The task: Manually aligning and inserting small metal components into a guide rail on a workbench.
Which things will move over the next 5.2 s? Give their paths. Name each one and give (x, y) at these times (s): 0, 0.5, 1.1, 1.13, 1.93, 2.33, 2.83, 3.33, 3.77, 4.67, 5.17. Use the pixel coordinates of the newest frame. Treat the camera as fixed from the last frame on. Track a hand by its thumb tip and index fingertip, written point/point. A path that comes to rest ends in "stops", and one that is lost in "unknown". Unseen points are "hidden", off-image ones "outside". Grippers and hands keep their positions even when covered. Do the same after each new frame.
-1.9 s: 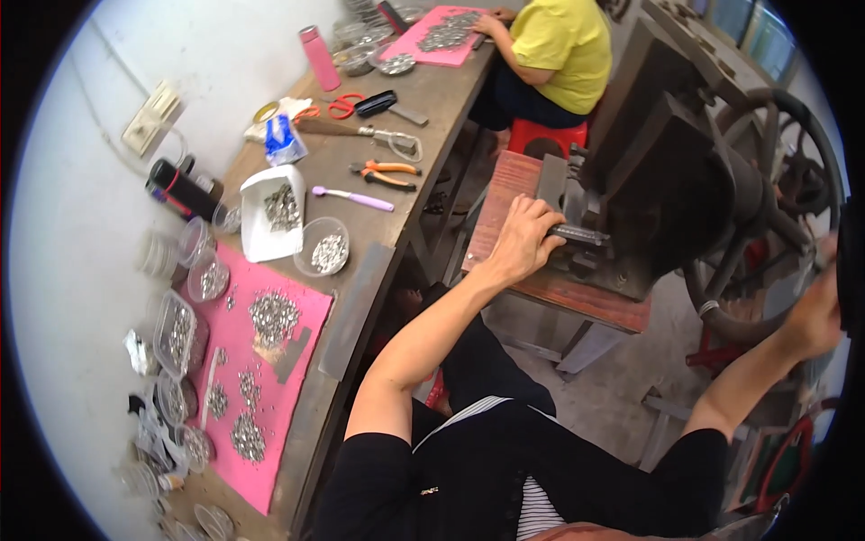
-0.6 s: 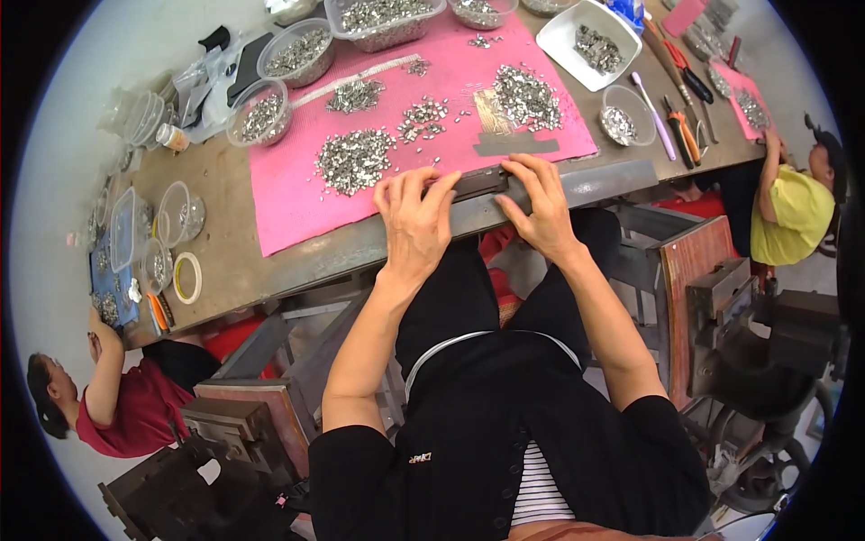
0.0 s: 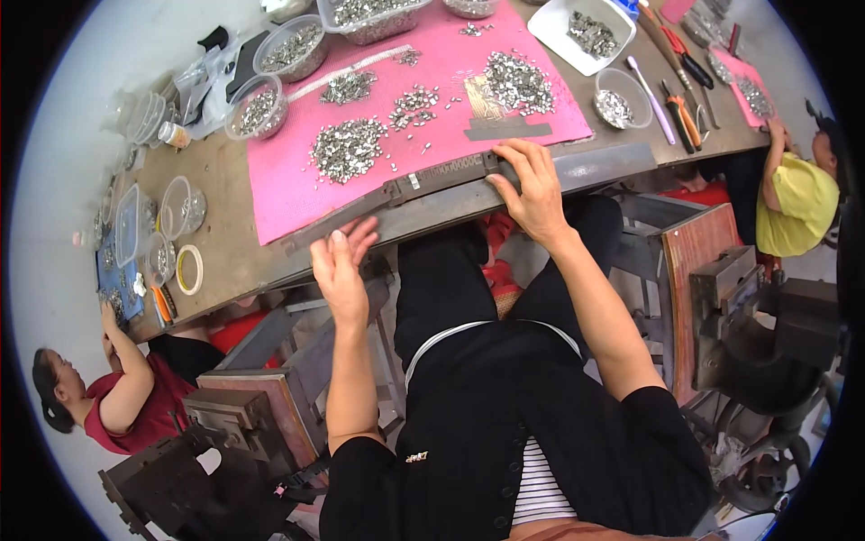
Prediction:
left hand: (336, 230)/(338, 211) (416, 200)/(416, 188) (434, 185)/(428, 158) (436, 181)/(430, 153) (481, 132)/(473, 92) (504, 148)/(511, 122) (494, 122)/(495, 115) (501, 121)/(499, 112) (458, 148)/(457, 144) (461, 172)/(460, 162) (444, 174)/(442, 166)
right hand: (493, 176)/(497, 147) (486, 163)/(483, 145) (498, 125)/(497, 118) (496, 131)/(496, 125) (577, 39)/(575, 31) (532, 145)/(523, 124) (534, 128)/(534, 122) (538, 131)/(537, 126) (533, 128)/(536, 124) (532, 140)/(529, 132) (526, 128)/(523, 122)

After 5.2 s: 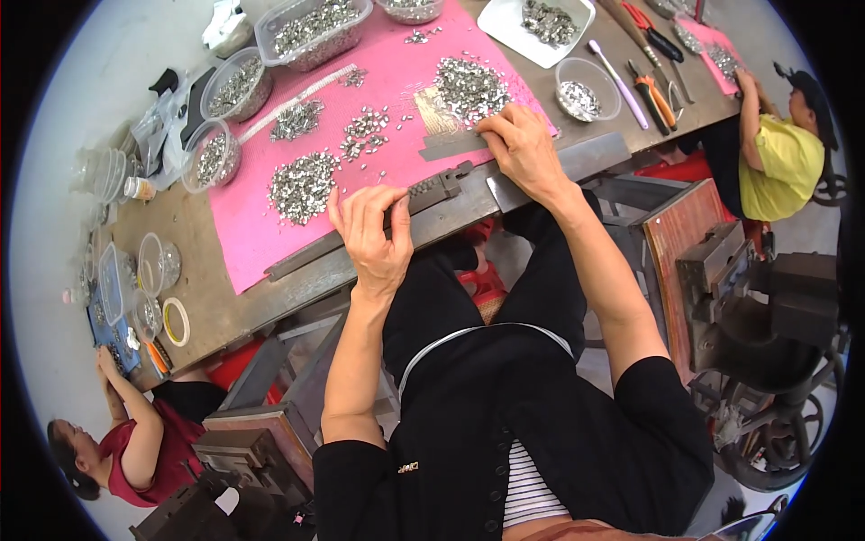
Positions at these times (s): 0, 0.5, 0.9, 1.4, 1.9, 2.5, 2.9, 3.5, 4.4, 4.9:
right hand: (487, 134)/(482, 129) (493, 133)/(495, 127) (492, 133)/(497, 127) (471, 152)/(476, 148) (433, 197)/(428, 188) (361, 183)/(357, 177) (359, 176)/(365, 169) (399, 205)/(397, 198) (369, 184)/(363, 178) (388, 170)/(390, 165)

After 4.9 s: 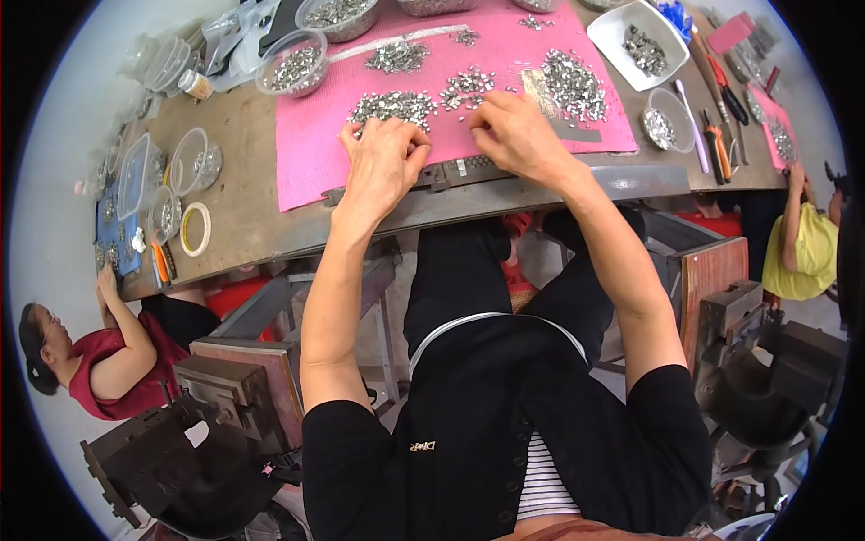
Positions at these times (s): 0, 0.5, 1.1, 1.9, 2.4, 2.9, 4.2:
left hand: (427, 150)/(423, 147) (468, 168)/(468, 162) (448, 141)/(419, 107) (417, 145)/(415, 140) (424, 140)/(417, 139) (420, 143)/(419, 140) (481, 167)/(482, 155)
right hand: (478, 133)/(481, 129) (503, 130)/(497, 126) (503, 138)/(509, 132) (487, 168)/(490, 161) (466, 134)/(468, 127) (452, 124)/(457, 120) (505, 162)/(506, 153)

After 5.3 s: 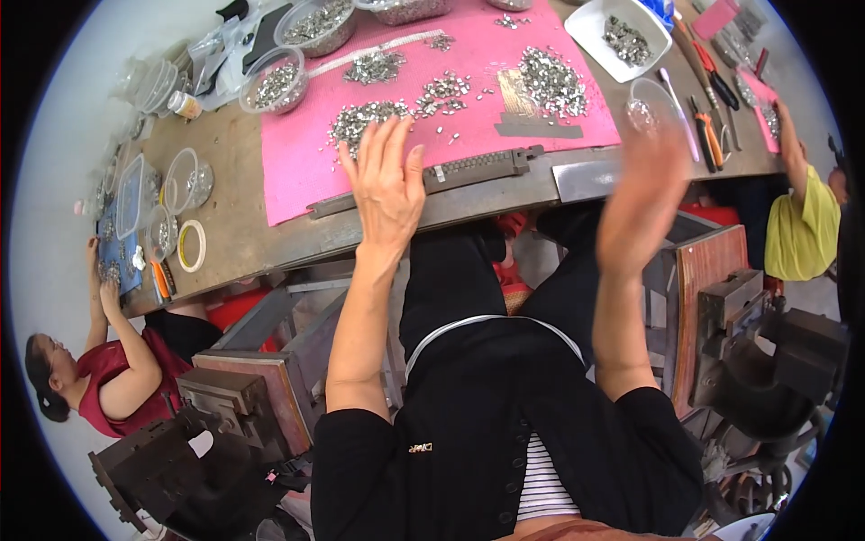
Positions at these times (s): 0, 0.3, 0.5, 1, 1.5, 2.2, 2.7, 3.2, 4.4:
left hand: (424, 149)/(410, 120) (413, 157)/(385, 124) (426, 164)/(399, 130) (419, 155)/(417, 145) (411, 152)/(409, 148) (414, 151)/(413, 144) (415, 150)/(413, 146) (473, 168)/(470, 162) (418, 140)/(413, 120)
right hand: (640, 218)/(648, 175) (552, 182)/(561, 133) (640, 178)/(648, 139) (473, 139)/(467, 130) (433, 137)/(428, 135) (434, 132)/(430, 126) (433, 137)/(436, 129) (493, 166)/(497, 157) (477, 144)/(476, 137)

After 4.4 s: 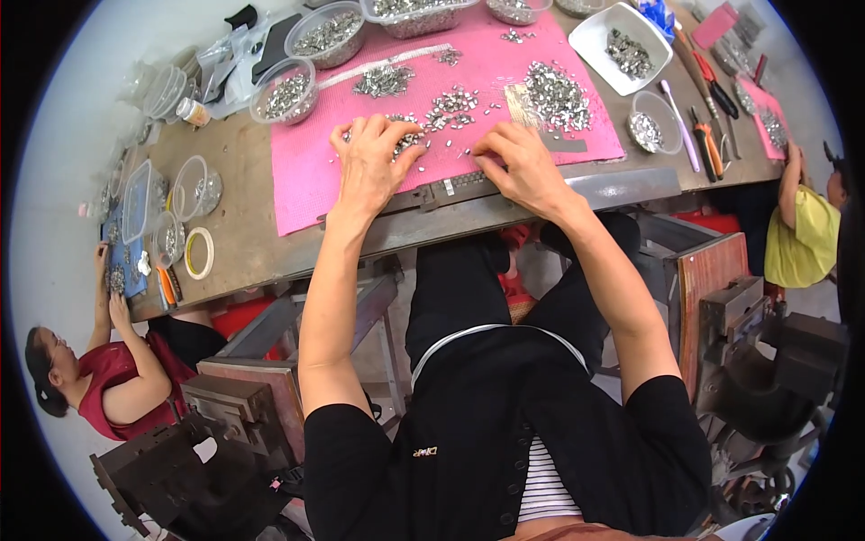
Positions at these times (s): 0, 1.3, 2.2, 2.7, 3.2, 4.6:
left hand: (426, 153)/(421, 134) (458, 182)/(453, 175) (444, 154)/(447, 148) (461, 127)/(454, 124) (410, 122)/(399, 97) (450, 151)/(447, 143)
right hand: (483, 158)/(482, 150) (449, 125)/(461, 121) (476, 174)/(479, 170) (480, 172)/(478, 167) (471, 170)/(474, 164) (484, 135)/(483, 128)

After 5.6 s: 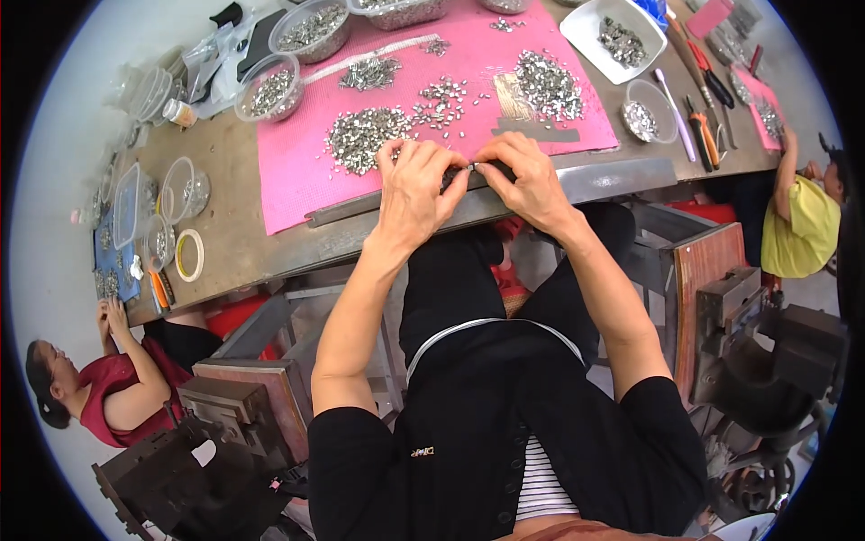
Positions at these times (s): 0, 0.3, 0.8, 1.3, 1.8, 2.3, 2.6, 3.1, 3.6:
left hand: (460, 173)/(458, 163) (462, 177)/(459, 164) (462, 169)/(458, 162) (450, 144)/(450, 132) (444, 175)/(442, 154) (433, 150)/(431, 141) (434, 151)/(434, 142) (426, 139)/(422, 132) (426, 138)/(423, 130)
right hand: (484, 168)/(482, 158) (484, 172)/(479, 161) (464, 131)/(464, 125) (489, 163)/(487, 158) (475, 124)/(462, 101) (496, 134)/(482, 123) (478, 127)/(474, 116) (467, 127)/(466, 120) (465, 131)/(466, 123)

